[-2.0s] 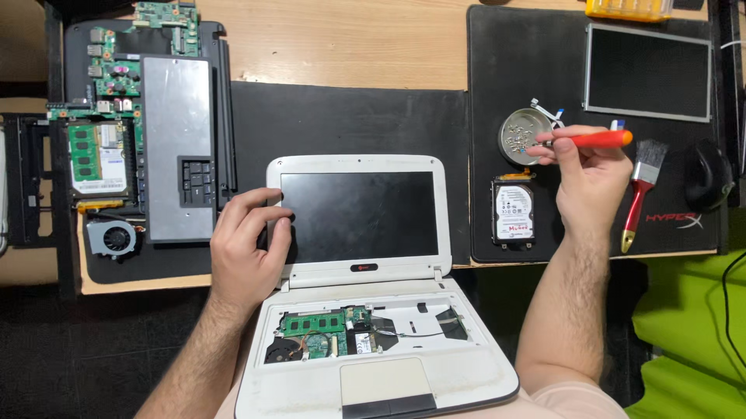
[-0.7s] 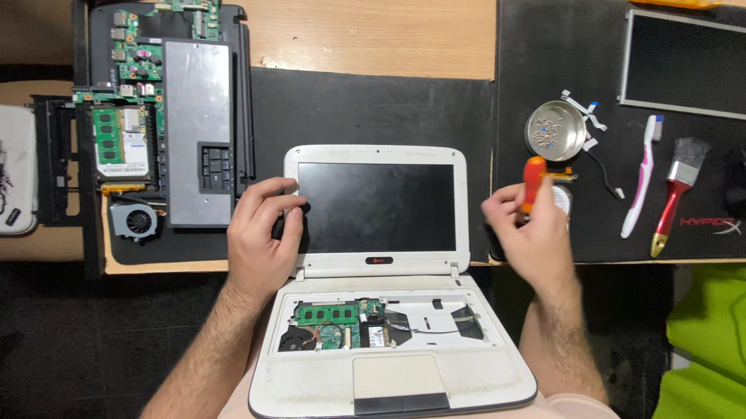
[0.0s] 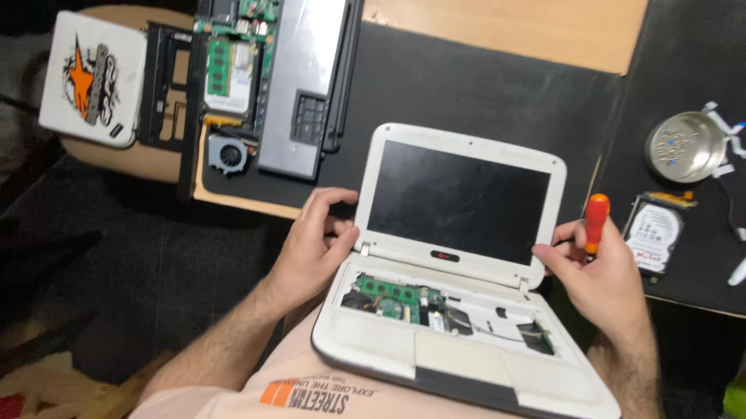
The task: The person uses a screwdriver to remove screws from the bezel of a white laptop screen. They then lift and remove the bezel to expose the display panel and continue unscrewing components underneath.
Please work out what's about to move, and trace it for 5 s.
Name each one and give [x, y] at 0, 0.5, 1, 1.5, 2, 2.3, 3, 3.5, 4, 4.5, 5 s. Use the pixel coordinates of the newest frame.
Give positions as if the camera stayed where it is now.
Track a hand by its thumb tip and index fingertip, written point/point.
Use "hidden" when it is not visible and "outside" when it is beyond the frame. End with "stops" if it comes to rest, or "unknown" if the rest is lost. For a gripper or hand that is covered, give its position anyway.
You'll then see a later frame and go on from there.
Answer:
red and orange screwdriver: [594, 225] [581, 209] [572, 193] [610, 106] [571, 103] [573, 105] [596, 102] [592, 109] [604, 108] [607, 107] [602, 116]
white laptop: [443, 274] [445, 266] [449, 258] stops
left hand: [354, 229]/[356, 201] [357, 218]/[361, 199] [369, 197]/[377, 181] [466, 144]/[465, 128] [477, 141]/[477, 128] stops
right hand: [541, 248]/[582, 248] [537, 238]/[573, 239] [538, 215]/[573, 220] [565, 118]/[588, 99] [536, 113]/[560, 97] [530, 114]/[562, 102] [552, 109]/[585, 99] [544, 119]/[581, 107] [553, 116]/[589, 108] [561, 114]/[596, 107] [554, 125]/[596, 124]

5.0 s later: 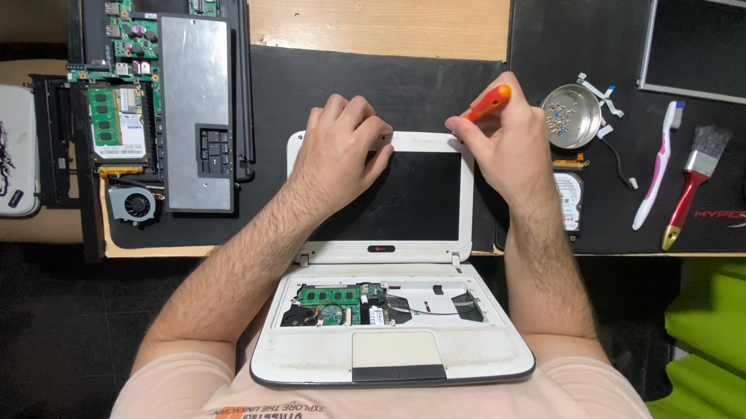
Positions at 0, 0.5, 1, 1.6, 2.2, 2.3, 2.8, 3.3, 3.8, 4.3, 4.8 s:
red and orange screwdriver: [484, 106] [498, 105] [514, 110] [517, 110] [519, 111] [517, 112] [515, 110] [506, 107] [506, 104] [527, 147] [520, 156]
left hand: [387, 144]/[381, 137] [384, 145]/[381, 135] [385, 145]/[382, 135] [385, 146]/[381, 136] [384, 146]/[380, 134] [384, 145]/[380, 135] [386, 144]/[383, 133] [385, 146]/[381, 135] [387, 144]/[383, 134] [414, 150]/[420, 140] [441, 146]/[440, 135]
right hand: [448, 120]/[480, 113] [461, 116]/[484, 112] [475, 115]/[495, 116] [476, 114]/[499, 116] [477, 114]/[498, 115] [475, 115]/[496, 117] [471, 115]/[489, 116] [464, 114]/[481, 111] [467, 109]/[482, 110] [499, 143]/[516, 138] [491, 145]/[511, 144]

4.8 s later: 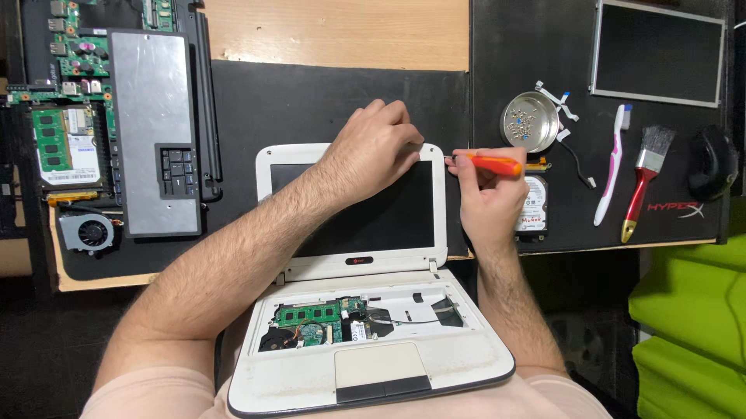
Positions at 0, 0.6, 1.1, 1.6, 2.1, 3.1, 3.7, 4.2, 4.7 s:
red and orange screwdriver: [488, 164] [493, 133] [487, 146] [490, 153] [489, 153] [468, 164] [457, 157] [453, 156] [465, 154]
right hand: [461, 154]/[479, 153] [463, 142]/[476, 134] [456, 149]/[470, 141] [463, 152]/[477, 145] [474, 153]/[473, 146] [467, 166]/[464, 163] [471, 135]/[474, 149] [470, 143]/[468, 155] [475, 160]/[468, 153]

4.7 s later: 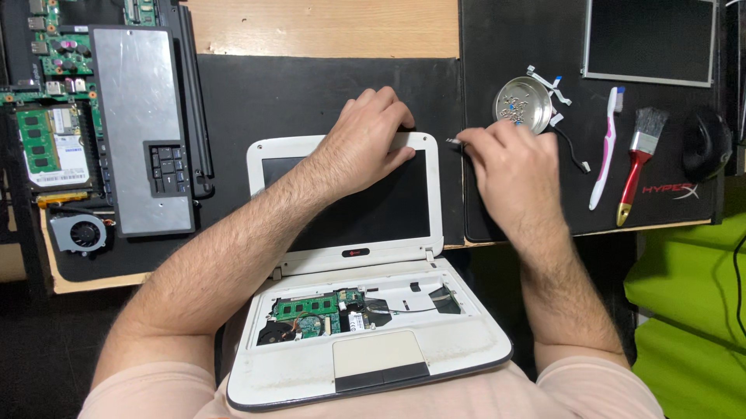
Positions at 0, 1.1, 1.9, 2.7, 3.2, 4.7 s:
red and orange screwdriver: [457, 142] [488, 86] [476, 82] [477, 65] [446, 147] [448, 137]
left hand: [408, 149]/[405, 128] [406, 148]/[394, 131] [410, 153]/[393, 132] [408, 132]/[392, 138] [405, 153]/[402, 131] [404, 148]/[404, 131]
right hand: [467, 148]/[461, 141] [430, 126]/[433, 127] [434, 109]/[438, 128] [423, 116]/[433, 116] [425, 148]/[432, 133] [434, 137]/[431, 130]

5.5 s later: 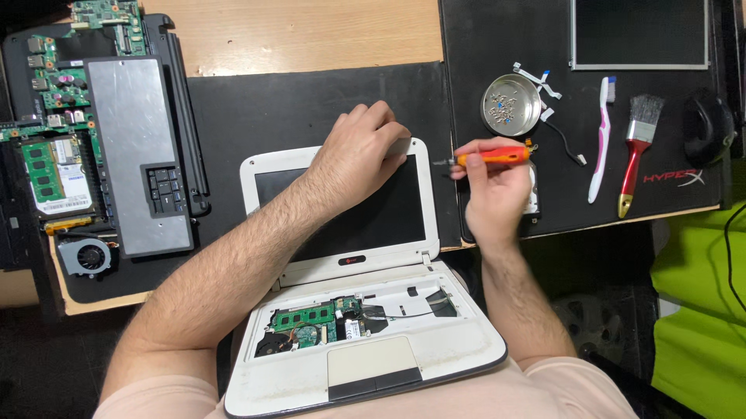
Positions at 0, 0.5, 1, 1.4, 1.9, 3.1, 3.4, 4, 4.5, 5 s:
red and orange screwdriver: [490, 157] [481, 161] [461, 172] [484, 158] [487, 189] [492, 206] [491, 223] [493, 227] [473, 238] [490, 217]
right hand: [469, 152]/[481, 145] [455, 154]/[474, 154] [430, 172]/[453, 166] [454, 155]/[472, 153] [458, 183]/[477, 181] [460, 199]/[479, 197] [456, 219]/[477, 217] [462, 221]/[483, 219] [441, 230]/[461, 229] [457, 219]/[475, 216]

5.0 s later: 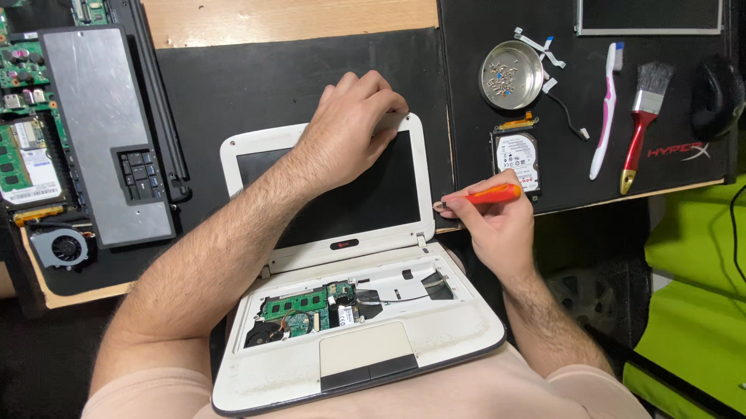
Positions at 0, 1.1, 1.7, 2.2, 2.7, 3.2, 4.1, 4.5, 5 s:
red and orange screwdriver: [486, 196] [467, 208] [492, 174] [497, 56] [382, 53] [377, 56] [387, 55] stops
left hand: [385, 129]/[398, 120] [386, 125]/[400, 119] [393, 126]/[407, 113] [425, 184]/[412, 125] [443, 187]/[430, 120] [445, 182]/[429, 118] [442, 179]/[425, 125] [440, 179]/[425, 129] [439, 180]/[423, 131]
right hand: [452, 198]/[471, 195] [431, 208]/[452, 201] [460, 167]/[480, 164] [456, 56]/[504, 32] [360, 77]/[374, 43] [361, 77]/[370, 49] [366, 78]/[378, 46] [368, 75]/[379, 44] [367, 82]/[378, 51]

